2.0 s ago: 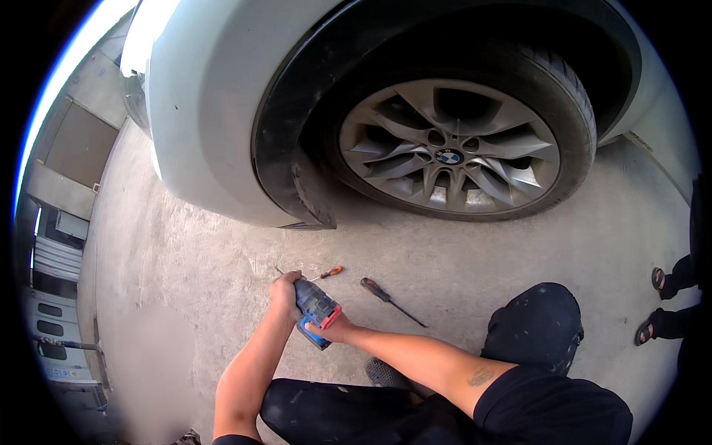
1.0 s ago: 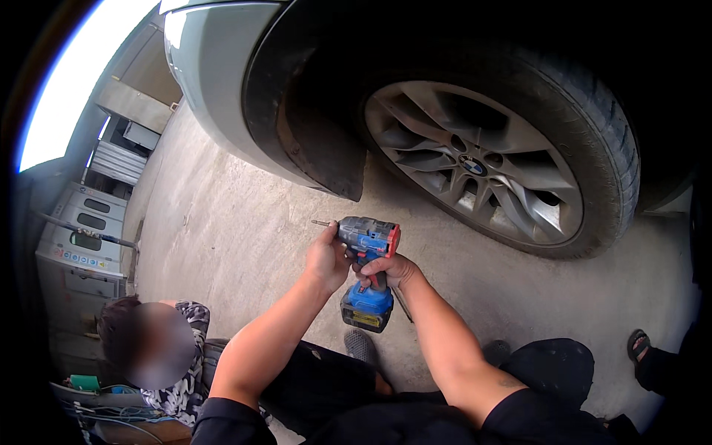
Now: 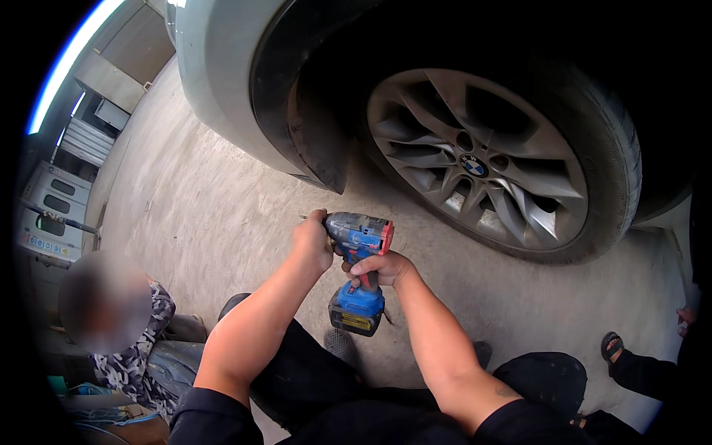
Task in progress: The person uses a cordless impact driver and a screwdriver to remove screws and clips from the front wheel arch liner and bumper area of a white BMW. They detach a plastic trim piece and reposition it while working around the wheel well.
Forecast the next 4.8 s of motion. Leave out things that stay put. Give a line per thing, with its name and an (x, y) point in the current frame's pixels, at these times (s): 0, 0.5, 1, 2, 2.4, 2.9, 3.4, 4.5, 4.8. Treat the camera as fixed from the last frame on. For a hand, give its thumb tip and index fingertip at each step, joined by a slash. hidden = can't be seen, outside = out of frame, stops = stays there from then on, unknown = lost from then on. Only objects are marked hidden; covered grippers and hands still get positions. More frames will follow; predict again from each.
blue and red cordless impact driver: (359, 264) (373, 249) (383, 232) (384, 230) (386, 232) (386, 234) (391, 228) (409, 244) (404, 261)
left hand: (320, 209)/(329, 213) (349, 194)/(358, 198) (357, 180)/(367, 184) (359, 180)/(367, 186) (361, 176)/(366, 190) (362, 177)/(366, 189) (359, 178)/(366, 185) (343, 180)/(353, 188) (375, 214)/(369, 220)
right hand: (353, 269)/(344, 255) (372, 249)/(357, 236) (379, 231)/(368, 220) (385, 225)/(372, 218) (385, 221)/(373, 219) (387, 217)/(375, 218) (390, 215)/(379, 216) (395, 236)/(397, 233) (389, 257)/(393, 259)

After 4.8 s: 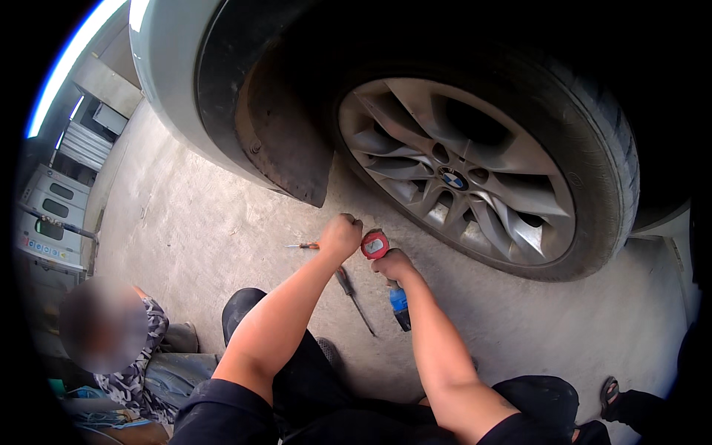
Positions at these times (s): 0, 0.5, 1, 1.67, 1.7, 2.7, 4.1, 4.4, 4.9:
blue and red cordless impact driver: (388, 273) (379, 284) (374, 227) (374, 231) (377, 233) (368, 288) (368, 288) (368, 288) (413, 296)
curved black plastic wheel arch trim: (226, 72) (231, 50) (240, 78) (232, 68) (230, 65) (229, 153) (234, 132) stops
dusty dark wheel arch liner: (291, 145) (292, 138) (297, 143) (296, 143) (296, 143) (314, 156) (297, 144) (297, 146) (294, 152)
left hand: (358, 225)/(353, 231) (311, 178)/(278, 189) (306, 178)/(275, 181) (298, 204)/(283, 197) (296, 209)/(282, 204) (292, 238)/(282, 232) (323, 232)/(319, 214) (326, 229)/(329, 217) (362, 224)/(354, 221)
right hand: (374, 268)/(379, 269) (364, 285)/(374, 279) (369, 240)/(373, 236) (355, 229)/(363, 218) (357, 228)/(366, 218) (305, 191)/(317, 168) (313, 189)/(320, 203) (311, 195)/(321, 205) (386, 297)/(397, 272)

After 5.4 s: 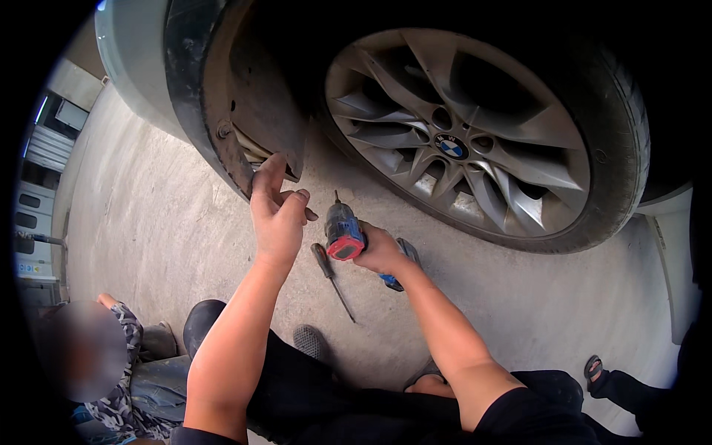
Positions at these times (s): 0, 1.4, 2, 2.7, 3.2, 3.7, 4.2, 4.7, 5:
blue and red cordless impact driver: (360, 243) (346, 213) (345, 220) (346, 223) (348, 222) (350, 221) (349, 222) (356, 215) (380, 235)
dusty dark wheel arch liner: (271, 117) (278, 135) stops
left hand: (298, 193)/(279, 157) (325, 195)/(325, 202) (330, 198)/(325, 202) (324, 196)/(323, 202) (323, 194)/(323, 199) (328, 198)/(324, 202) (320, 196)/(320, 199) (322, 194)/(320, 197) (329, 197)/(323, 199)
right hand: (351, 255)/(353, 230) (362, 207)/(332, 185) (362, 202)/(331, 182) (360, 198)/(331, 177) (364, 198)/(333, 185) (367, 198)/(332, 191) (364, 207)/(332, 193) (374, 207)/(342, 191) (367, 232)/(360, 222)

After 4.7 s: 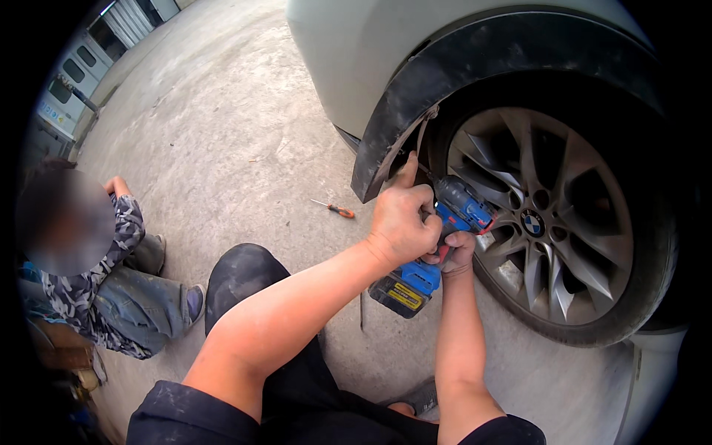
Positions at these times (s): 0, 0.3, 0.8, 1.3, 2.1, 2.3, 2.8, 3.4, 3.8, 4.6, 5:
blue and red cordless impact driver: (441, 240) (436, 265) (417, 290) (407, 296) stops
curved black plastic wheel arch trim: (436, 69) (436, 69) (436, 69) (436, 69) (436, 69) (436, 69) (436, 69) (459, 82) (413, 110) (465, 137) (464, 146)
dusty dark wheel arch liner: (425, 136) (426, 134) (428, 131) (412, 119) (402, 111) (405, 115) (417, 132) hidden hidden hidden hidden
left hand: (426, 208)/(423, 209) (431, 213)/(424, 213) (428, 210)/(423, 214) (421, 207)/(419, 210) (406, 209)/(409, 211) (407, 208)/(411, 210) (423, 214)/(422, 218) (357, 194)/(355, 160) (364, 192)/(376, 186) (415, 160)/(428, 172) (457, 187)/(468, 180)
right hand: (453, 240)/(430, 212) (422, 256)/(418, 245) (395, 288)/(403, 270) (353, 203)/(358, 197) (353, 194)/(357, 195) (355, 194)/(359, 196) (379, 198)/(379, 205) (406, 180)/(423, 200) (425, 175)/(430, 172) (417, 160)/(414, 167) (395, 145)/(407, 139)

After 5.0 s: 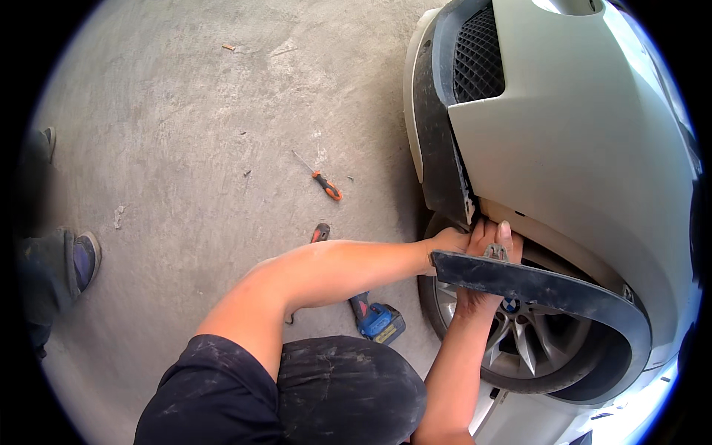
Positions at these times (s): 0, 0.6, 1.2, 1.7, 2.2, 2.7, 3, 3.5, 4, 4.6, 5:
curved black plastic wheel arch trim: (562, 291) (570, 286) (575, 281) (576, 282) (579, 284) (578, 286) (573, 286) (575, 287) (573, 296) stops
left hand: (487, 254)/(489, 245) (491, 266)/(495, 253) (468, 241)/(438, 227) (467, 230)/(442, 220) (467, 232)/(445, 219) (466, 231)/(443, 218) (465, 231)/(441, 219) (460, 233)/(439, 219) (468, 228)/(445, 220) (461, 202)/(451, 213) (472, 236)/(441, 219)
right hand: (510, 226)/(507, 211) (529, 211)/(517, 197) (529, 207)/(516, 189) (531, 208)/(516, 183) (527, 208)/(516, 183) (528, 208)/(509, 183) (526, 210)/(513, 187) (525, 199)/(513, 186) (518, 203)/(515, 194) (520, 202)/(518, 191) (517, 200)/(513, 195)

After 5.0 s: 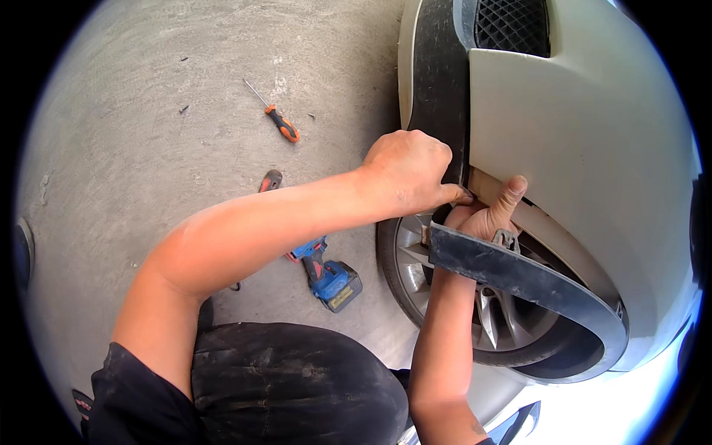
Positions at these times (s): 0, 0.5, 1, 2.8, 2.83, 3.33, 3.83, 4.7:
curved black plastic wheel arch trim: (551, 287) (543, 283) (557, 290) (634, 328) stops
dusty dark wheel arch liner: hidden hidden hidden (549, 144) (552, 148) (578, 211) (577, 199) (557, 214)
left hand: (458, 204)/(422, 179) (442, 195)/(414, 180) (437, 185)/(405, 174) (474, 262)/(487, 249) (474, 265)/(486, 253) (487, 270)/(485, 269) (471, 267)/(477, 263) (474, 274)/(475, 272)
right hand: (524, 178)/(512, 168) (515, 172)/(519, 166) (505, 169)/(503, 159) (426, 142)/(455, 112) (424, 157)/(447, 122) (516, 229)/(518, 209) (550, 227)/(570, 197) (542, 238)/(559, 212)

